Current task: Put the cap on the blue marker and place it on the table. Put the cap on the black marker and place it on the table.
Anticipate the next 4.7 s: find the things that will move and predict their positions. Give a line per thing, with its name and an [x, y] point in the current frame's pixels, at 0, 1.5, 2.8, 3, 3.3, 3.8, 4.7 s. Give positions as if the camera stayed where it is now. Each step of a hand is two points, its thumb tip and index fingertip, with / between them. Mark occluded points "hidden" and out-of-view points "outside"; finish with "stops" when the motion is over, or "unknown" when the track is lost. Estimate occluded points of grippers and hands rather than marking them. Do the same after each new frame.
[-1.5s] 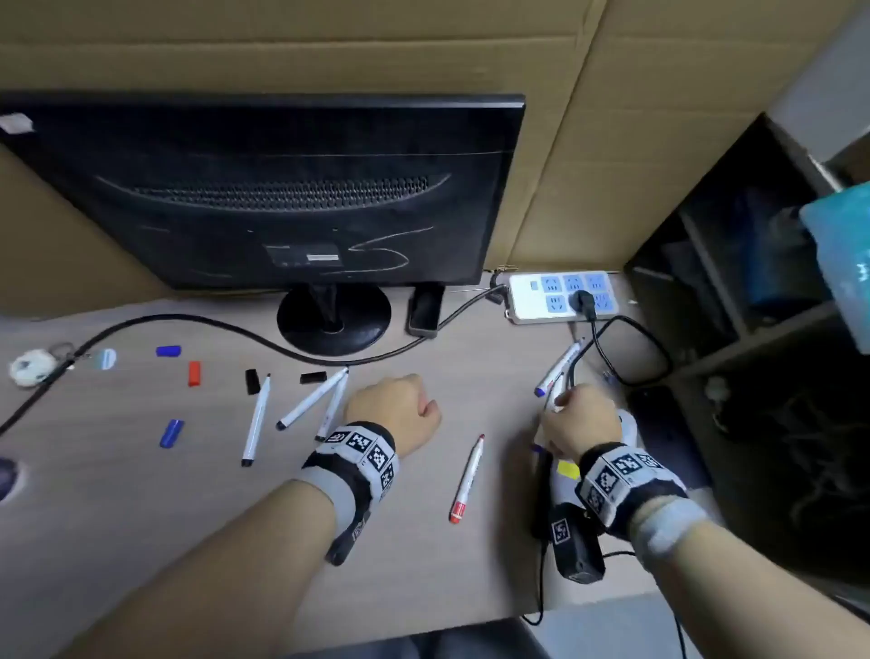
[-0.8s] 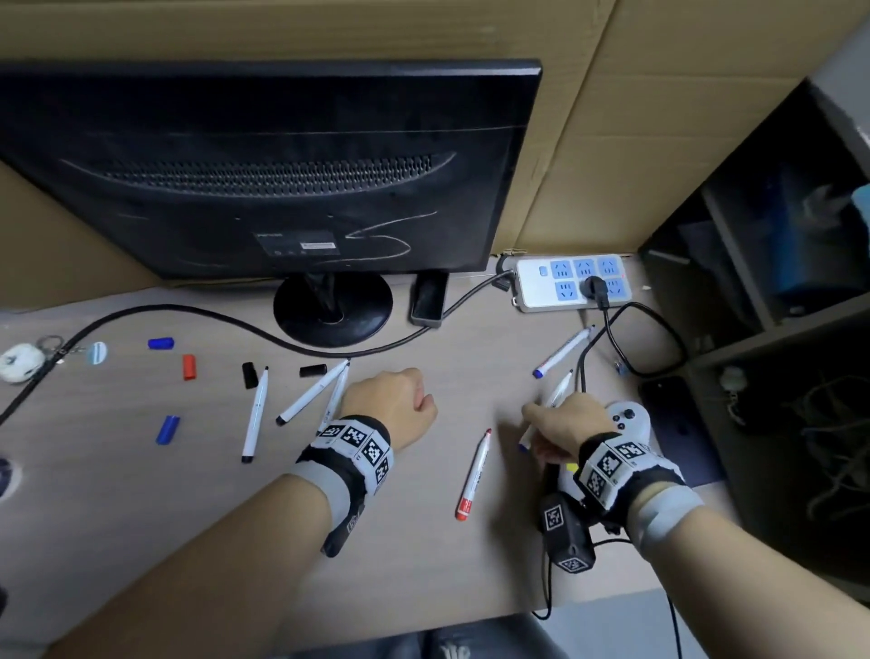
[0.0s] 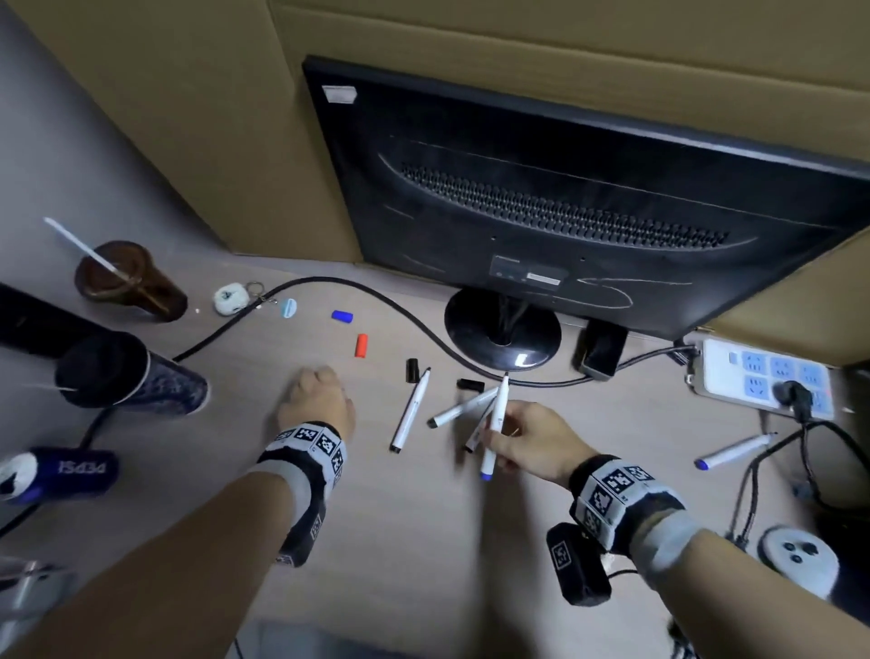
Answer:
white marker with blue end: [495, 428] [530, 468] hidden hidden [586, 482] [544, 444] [532, 459]
blue marker cap: hidden [474, 444] [616, 472] [578, 431] [586, 428] [554, 395] [541, 399]
left hand: [345, 398]/[327, 379] [477, 455]/[488, 441] [526, 483]/[513, 469] [506, 462]/[483, 464] [448, 436]/[433, 441] [423, 420]/[425, 414] [375, 394]/[386, 379]
right hand: [491, 439]/[480, 432] [526, 467]/[510, 457] [583, 453]/[644, 502] [582, 452]/[580, 466] [587, 481]/[572, 457] [541, 437]/[532, 424] [461, 408]/[441, 402]

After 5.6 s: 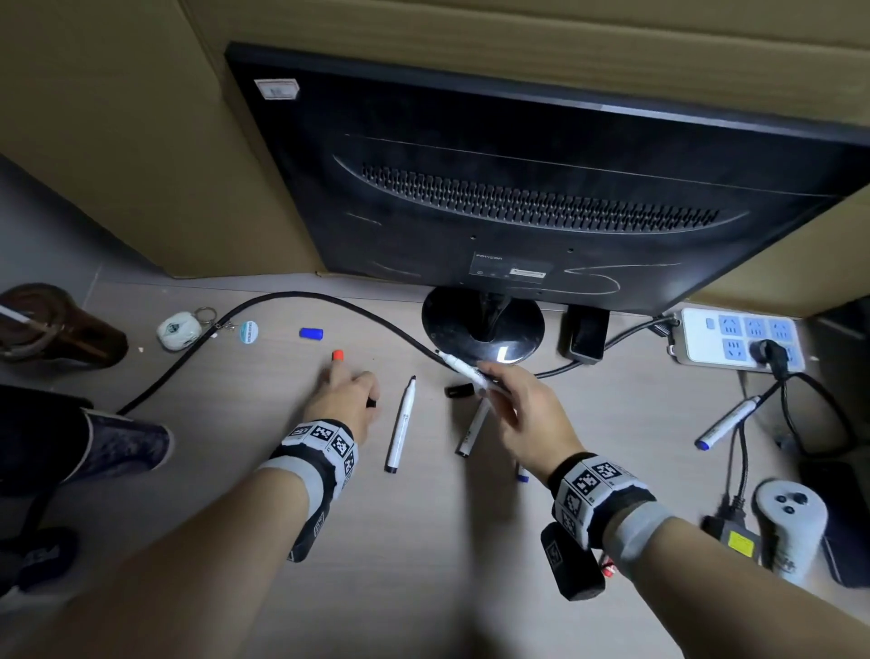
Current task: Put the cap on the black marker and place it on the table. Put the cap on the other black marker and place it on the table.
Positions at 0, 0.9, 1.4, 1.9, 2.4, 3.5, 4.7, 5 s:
white marker with black end: [473, 374] [546, 452] [574, 468] [572, 473] [580, 468] [566, 449] hidden hidden
black marker cap: [370, 402] [434, 435] [457, 448] [479, 432] [508, 434] [520, 418] [547, 405] [547, 405]
left hand: [363, 410]/[372, 399] [440, 457]/[453, 442] [475, 443]/[463, 454] [484, 422]/[498, 435] [514, 452]/[525, 433] [526, 434]/[528, 424] [395, 407]/[380, 403] [407, 422]/[388, 410]
right hand: [494, 394]/[480, 367] [542, 450]/[537, 439] [569, 466]/[567, 458] [567, 473]/[563, 467] [566, 469]/[561, 461] [567, 449]/[570, 454] [464, 395]/[465, 382] [460, 395]/[460, 383]

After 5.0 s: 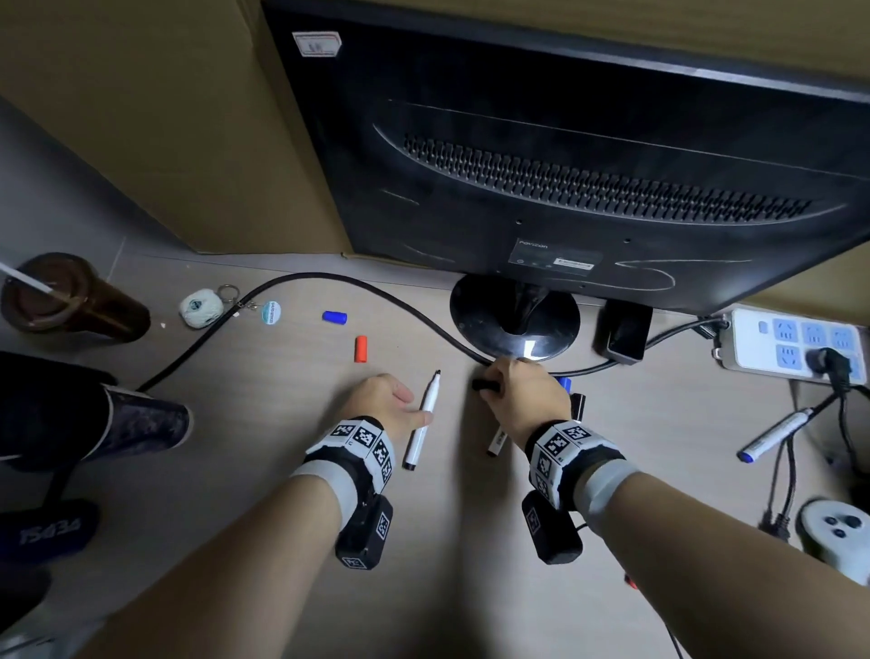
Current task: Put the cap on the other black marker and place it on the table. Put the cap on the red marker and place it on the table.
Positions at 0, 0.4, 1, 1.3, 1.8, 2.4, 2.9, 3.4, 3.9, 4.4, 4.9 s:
white marker with black end: [421, 420] [417, 404] [512, 441] [544, 445] [570, 458] [592, 455] [588, 443] [537, 432] [545, 461] [539, 472] [539, 472]
black marker cap: [484, 385] [478, 373] [562, 414] [613, 421] [627, 443] [631, 440] [618, 420] [552, 410] [559, 411] [554, 406] [554, 406]
white marker with red end: [631, 580] [631, 580] [631, 580] [631, 580] [631, 580] [631, 580] [631, 580] [631, 580] [655, 555] [619, 492] [491, 416]
left hand: [430, 416]/[411, 402] [413, 421]/[408, 413] [484, 439]/[487, 430] [507, 437]/[513, 431] [536, 445]/[548, 438] [576, 443]/[584, 448] [569, 448]/[570, 438] [522, 438]/[521, 437] [541, 437]/[529, 438] [468, 399]/[460, 408] [364, 360]/[356, 346]
right hand: [487, 390]/[487, 377] [473, 380]/[483, 373] [565, 408]/[572, 400] [610, 415]/[597, 399] [605, 450]/[610, 432] [608, 449]/[608, 439] [611, 435]/[605, 408] [696, 457]/[681, 453] [671, 529]/[678, 542] [609, 483]/[618, 481] [500, 426]/[495, 408]

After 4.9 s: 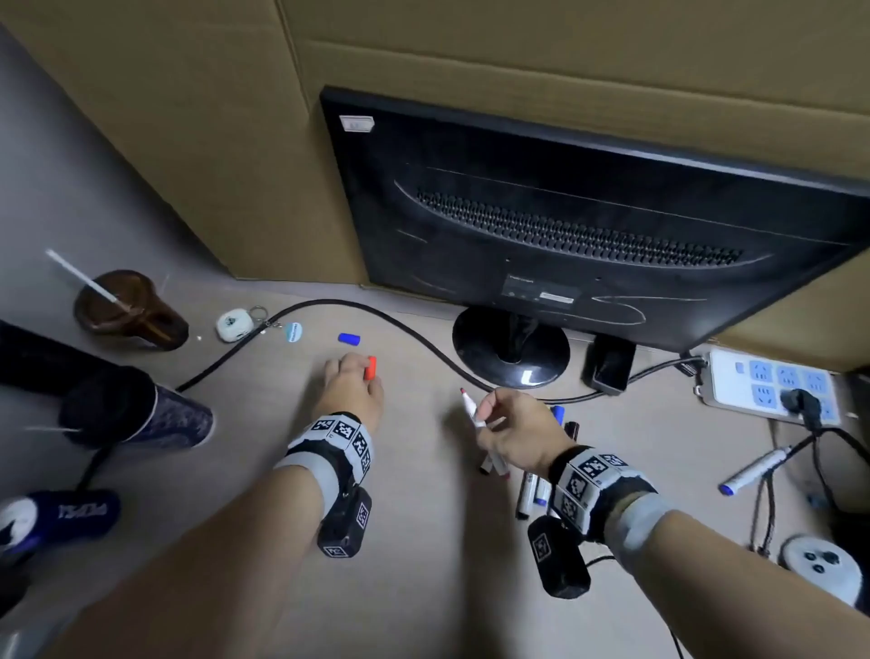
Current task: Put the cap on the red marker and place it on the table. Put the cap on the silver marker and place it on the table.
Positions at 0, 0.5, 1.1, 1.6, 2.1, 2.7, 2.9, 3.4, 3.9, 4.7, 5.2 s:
white marker with red end: [483, 431] [474, 412] [506, 479] [560, 517] [594, 521] [635, 514] [641, 514] [641, 513] [637, 504] [587, 508] [575, 502]
red marker cap: [370, 368] [371, 381] [430, 424] [474, 445] [516, 464] [569, 470] [577, 475] [585, 481] [592, 480] [592, 460] [584, 455]
white marker with silver-grey end: [487, 465] [487, 465] [487, 465] [487, 465] [487, 465] [487, 465] [487, 465] [487, 465] [487, 465] [506, 435] [527, 415]
left hand: [372, 376]/[366, 363] [371, 383]/[371, 377] [422, 418]/[425, 414] [471, 439]/[475, 448] [519, 461]/[516, 457] [566, 478]/[559, 466] [575, 485]/[569, 471] [582, 489]/[580, 479] [585, 486]/[587, 478] [502, 452]/[493, 436] [521, 436]/[516, 438]
right hand: [491, 440]/[486, 423] [482, 427]/[481, 418] [494, 470]/[484, 458] [534, 492]/[526, 480] [568, 497]/[556, 482] [617, 493]/[607, 487] [624, 491]/[615, 491] [632, 499]/[624, 495] [635, 496]/[627, 492] [578, 491]/[592, 488] [642, 451]/[642, 450]

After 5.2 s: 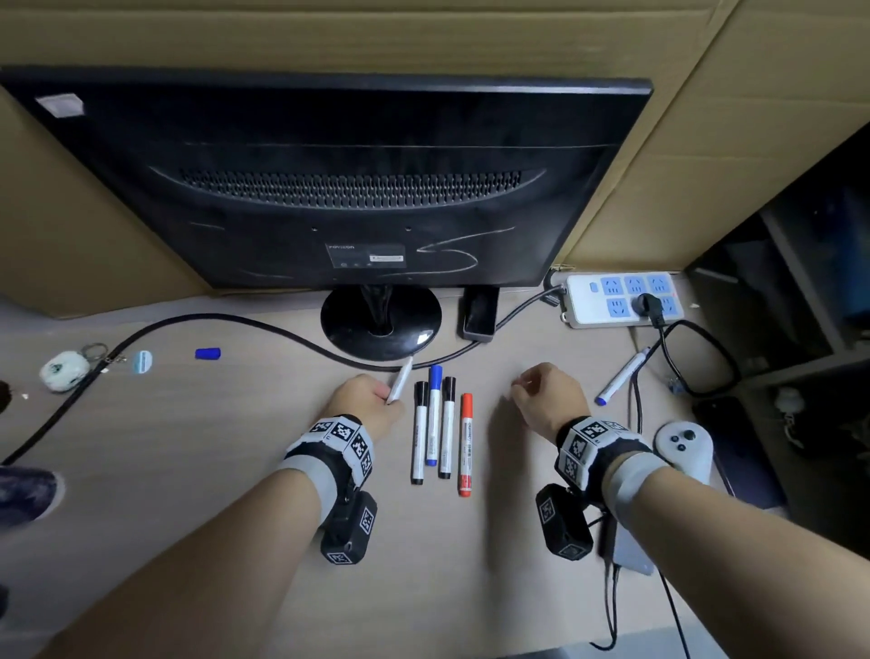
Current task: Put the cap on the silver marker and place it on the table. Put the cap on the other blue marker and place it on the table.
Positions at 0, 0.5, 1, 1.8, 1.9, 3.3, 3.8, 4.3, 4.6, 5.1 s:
white marker with silver-grey end: [400, 383] [475, 354] [477, 341] [450, 378] [448, 387] [464, 411] [405, 442] [395, 431] [402, 441] [402, 441]
dark silver marker cap: [551, 300] [550, 298] [535, 329] [524, 363] [515, 365] [492, 384] [411, 395] [395, 402] [402, 396] [402, 396]
white marker with blue end: [621, 378] [621, 378] [621, 378] [621, 378] [621, 378] [621, 378] [621, 378] [621, 378] [625, 370] [594, 374]
left hand: [397, 406]/[393, 409] [470, 383]/[464, 374] [472, 367]/[463, 359] [422, 371]/[444, 365] [416, 378]/[438, 371] [430, 402]/[450, 403] [406, 442]/[406, 454] [396, 439]/[387, 452] [397, 433]/[383, 438] [383, 439]/[380, 440]
right hand: [517, 388]/[521, 387] [533, 336]/[538, 332] [539, 335]/[535, 332] [519, 378]/[517, 361] [510, 382]/[507, 364] [494, 393]/[500, 401] [484, 393]/[483, 398] [540, 436]/[536, 449] [581, 402]/[585, 393] [572, 420]/[584, 395]

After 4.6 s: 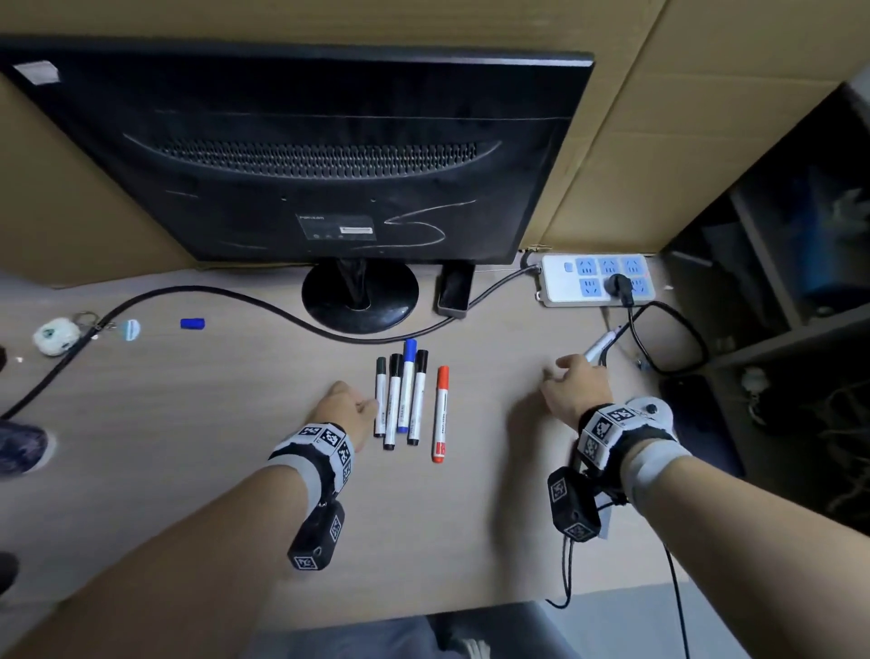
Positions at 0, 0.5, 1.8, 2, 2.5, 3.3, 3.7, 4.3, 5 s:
white marker with blue end: [598, 348] [569, 352] [366, 350] [371, 353] [381, 368] [390, 359] [380, 389] [372, 385] [384, 382]
blue marker cap: [193, 323] [193, 323] hidden hidden hidden [312, 396] [326, 398] [331, 394] [354, 393]
left hand: [370, 400]/[357, 405] [357, 405]/[354, 407] [180, 339]/[201, 303] [191, 350]/[208, 334] [182, 378]/[197, 374] [304, 421]/[321, 397] [313, 386]/[318, 394] [319, 379]/[330, 391] [346, 390]/[343, 389]
right hand: [549, 375]/[555, 368] [541, 392]/[556, 371] [335, 368]/[329, 365] [339, 372]/[332, 368] [348, 389]/[338, 382] [382, 384]/[370, 381] [373, 415]/[373, 414] [355, 409]/[356, 403] [365, 402]/[375, 409]

